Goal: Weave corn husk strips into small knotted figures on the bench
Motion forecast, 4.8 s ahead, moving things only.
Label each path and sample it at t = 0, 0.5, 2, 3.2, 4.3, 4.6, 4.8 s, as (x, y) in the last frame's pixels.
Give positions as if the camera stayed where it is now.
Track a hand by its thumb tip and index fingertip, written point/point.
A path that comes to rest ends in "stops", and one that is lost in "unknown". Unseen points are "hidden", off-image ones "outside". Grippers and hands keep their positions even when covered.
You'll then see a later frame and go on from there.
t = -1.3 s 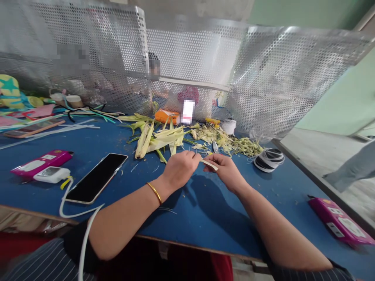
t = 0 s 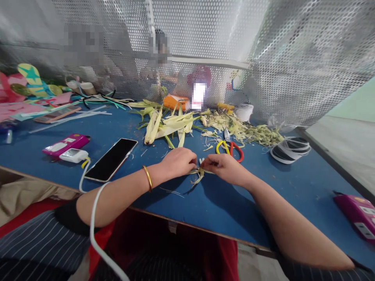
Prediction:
left hand: (195, 165)/(194, 168) (204, 159)/(200, 163) (205, 160)/(203, 159) (198, 158)/(201, 157) stops
right hand: (206, 167)/(203, 170) (204, 165)/(208, 169) (206, 163)/(210, 168) (205, 160)/(202, 157) (203, 163)/(202, 162) (203, 161)/(205, 163) (204, 161)/(206, 164)

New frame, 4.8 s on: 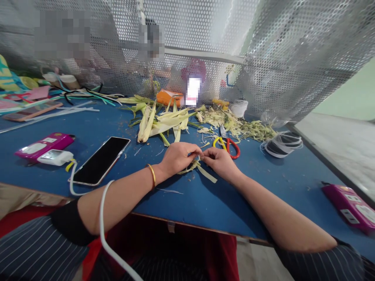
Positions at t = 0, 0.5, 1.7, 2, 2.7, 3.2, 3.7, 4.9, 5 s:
left hand: (196, 153)/(201, 156) (196, 153)/(199, 155) (194, 152)/(199, 154) (195, 151)/(198, 153) (193, 148)/(192, 152) (196, 148)/(193, 150) (196, 151)/(196, 150) (200, 150)/(197, 155) (200, 151)/(196, 156)
right hand: (202, 158)/(203, 161) (203, 158)/(203, 161) (198, 154)/(206, 156) (201, 159)/(207, 159) (213, 166)/(213, 166) (209, 161)/(212, 160) (205, 157)/(210, 159) (201, 155)/(205, 161) (201, 155)/(205, 161)

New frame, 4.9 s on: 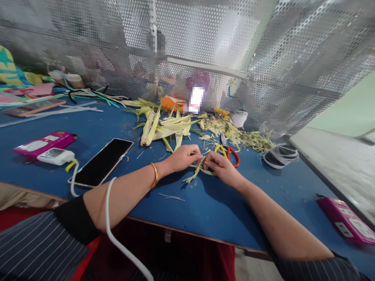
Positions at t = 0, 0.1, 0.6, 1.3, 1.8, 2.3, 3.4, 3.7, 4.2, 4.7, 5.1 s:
left hand: (203, 157)/(199, 161) (203, 158)/(199, 162) (204, 162)/(201, 164) (204, 164)/(202, 167) (207, 166)/(202, 169) (205, 164)/(204, 165) (202, 163)/(203, 162) (198, 162)/(203, 162) (197, 159)/(198, 161) stops
right hand: (204, 162)/(207, 168) (204, 162)/(207, 168) (204, 160)/(206, 165) (206, 157)/(206, 159) (208, 156)/(205, 152) (201, 167)/(206, 171) (205, 163)/(205, 163) (203, 165)/(202, 161) (203, 164)/(199, 158) (203, 162)/(202, 163) (205, 162)/(205, 162)

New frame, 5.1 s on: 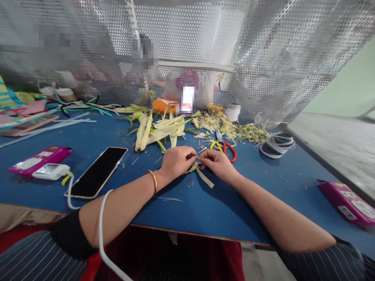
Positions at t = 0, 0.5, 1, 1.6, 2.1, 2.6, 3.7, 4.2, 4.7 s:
right hand: (200, 160)/(200, 161) (199, 158)/(197, 160) (199, 157)/(198, 161) (204, 153)/(203, 153) (197, 159)/(198, 157) (198, 157)/(198, 154) (196, 162)/(198, 165) stops

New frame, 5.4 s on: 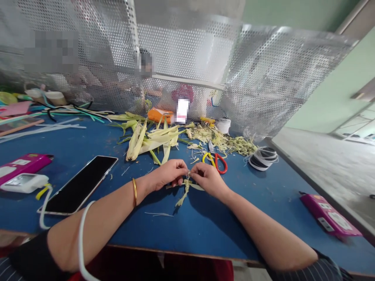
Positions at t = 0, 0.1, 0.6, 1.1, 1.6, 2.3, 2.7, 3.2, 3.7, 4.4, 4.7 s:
left hand: (190, 172)/(186, 174) (191, 172)/(186, 174) (192, 173)/(187, 173) (195, 174)/(189, 174) (190, 173)/(189, 172) (187, 173)/(189, 171) (185, 171)/(191, 170) (188, 170)/(195, 168) (187, 169)/(194, 167) (187, 169)/(190, 167) (185, 169)/(188, 168)
right hand: (192, 175)/(194, 178) (193, 175)/(194, 179) (195, 175)/(195, 180) (195, 175)/(196, 180) (193, 173)/(196, 178) (193, 172)/(191, 170) (192, 175)/(191, 170) (193, 173)/(190, 173) (194, 171)/(195, 171) (192, 172)/(197, 176) (194, 172)/(197, 175)

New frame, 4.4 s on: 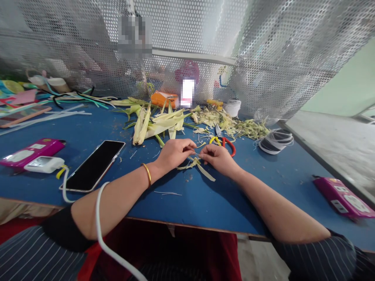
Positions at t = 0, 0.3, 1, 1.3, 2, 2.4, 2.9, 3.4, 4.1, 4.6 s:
knotted corn husk figure: (196, 162) (196, 160) (193, 158) (194, 161) (195, 160) (202, 145) (202, 148) (199, 151) (195, 151) (195, 152)
left hand: (193, 152)/(196, 150) (190, 152)/(194, 151) (185, 151)/(189, 154) (187, 152)/(189, 155) (193, 145)/(194, 146) (208, 135)/(204, 146) (209, 147)/(205, 153) (207, 146)/(203, 153) (199, 148)/(198, 153) (200, 148)/(197, 153)
right hand: (198, 155)/(203, 159) (200, 155)/(203, 158) (202, 157)/(207, 162) (197, 156)/(201, 160) (195, 153)/(198, 156) (209, 137)/(210, 144) (209, 138)/(210, 145) (211, 138)/(211, 144) (223, 136)/(228, 138) (225, 150)/(226, 142)

